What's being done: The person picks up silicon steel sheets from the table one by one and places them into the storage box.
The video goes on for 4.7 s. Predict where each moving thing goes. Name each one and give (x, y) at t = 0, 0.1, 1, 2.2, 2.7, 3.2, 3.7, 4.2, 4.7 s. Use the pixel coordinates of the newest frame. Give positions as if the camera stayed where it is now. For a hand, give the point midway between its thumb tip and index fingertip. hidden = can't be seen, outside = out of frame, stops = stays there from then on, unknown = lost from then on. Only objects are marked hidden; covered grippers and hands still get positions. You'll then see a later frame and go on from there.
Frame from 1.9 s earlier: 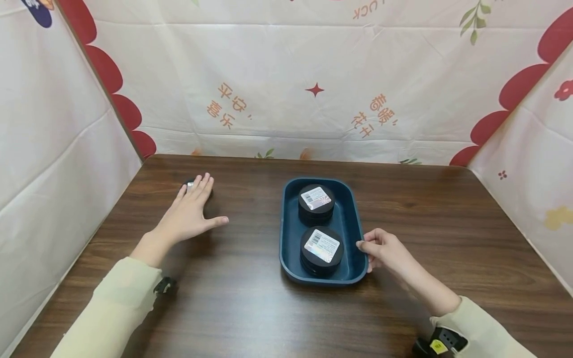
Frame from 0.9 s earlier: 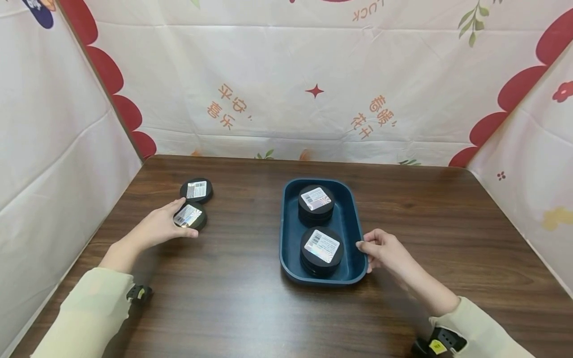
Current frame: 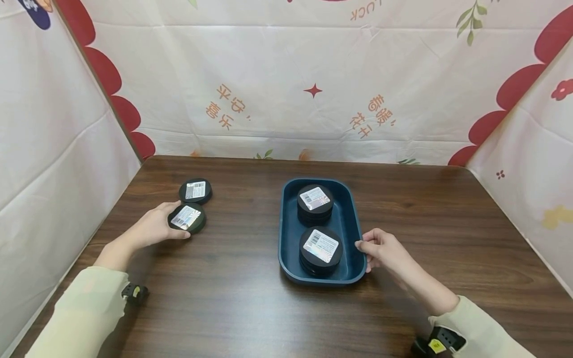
round black steel sheet with white label: (187, 219) (187, 219) (188, 216) (213, 204) (229, 198) (250, 196) (272, 192) (287, 192) (301, 191)
left hand: (195, 218) (195, 219) (199, 215) (224, 203) (240, 197) (261, 194) (283, 191) (297, 191) (310, 189)

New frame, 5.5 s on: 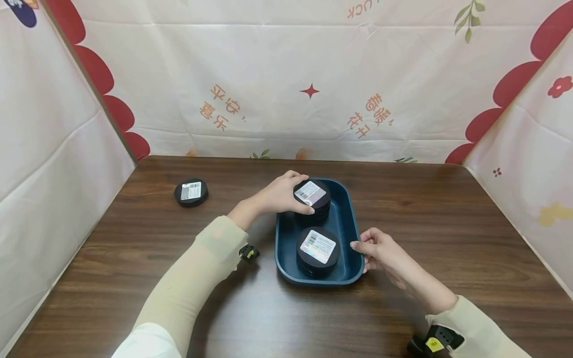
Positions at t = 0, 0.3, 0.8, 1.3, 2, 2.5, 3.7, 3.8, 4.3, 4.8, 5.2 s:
left hand: (320, 192) (321, 192) (322, 192) (322, 191) (321, 190) (318, 192) (292, 188) (289, 189) (279, 188) (271, 187) (266, 186)

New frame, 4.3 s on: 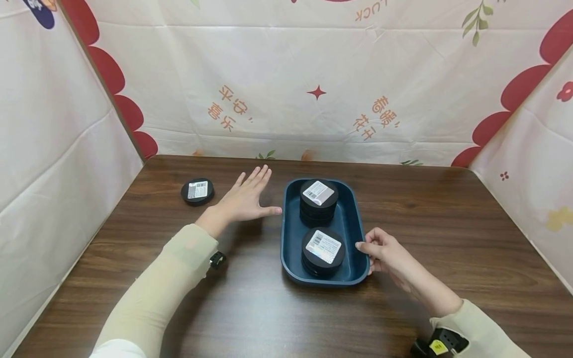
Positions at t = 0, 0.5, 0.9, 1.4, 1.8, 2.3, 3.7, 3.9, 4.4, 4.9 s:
left hand: (285, 188) (277, 187) (272, 186) unknown

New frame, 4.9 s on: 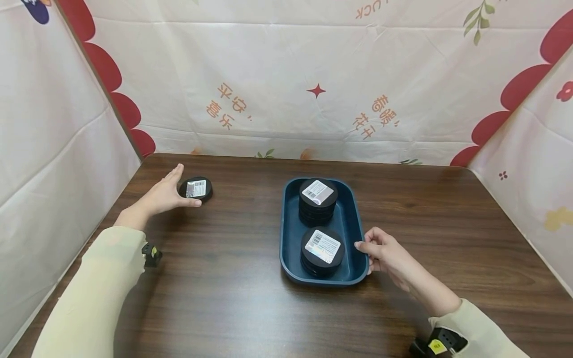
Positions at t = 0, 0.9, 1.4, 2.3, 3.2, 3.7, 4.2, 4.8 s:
round black steel sheet with white label: (196, 189) (196, 189) (196, 189) (197, 190) (197, 188) (206, 185) (221, 186) (230, 190)

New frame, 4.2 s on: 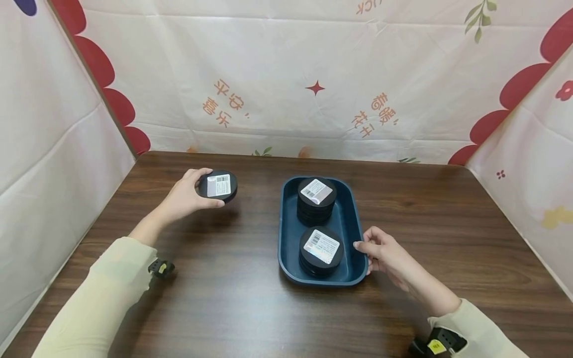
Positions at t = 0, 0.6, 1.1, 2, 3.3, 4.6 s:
round black steel sheet with white label: (218, 186) (227, 190) (242, 199) (278, 225) (317, 249) (321, 249)
left hand: (227, 187) (236, 191) (251, 200) (287, 226) (326, 247) (331, 248)

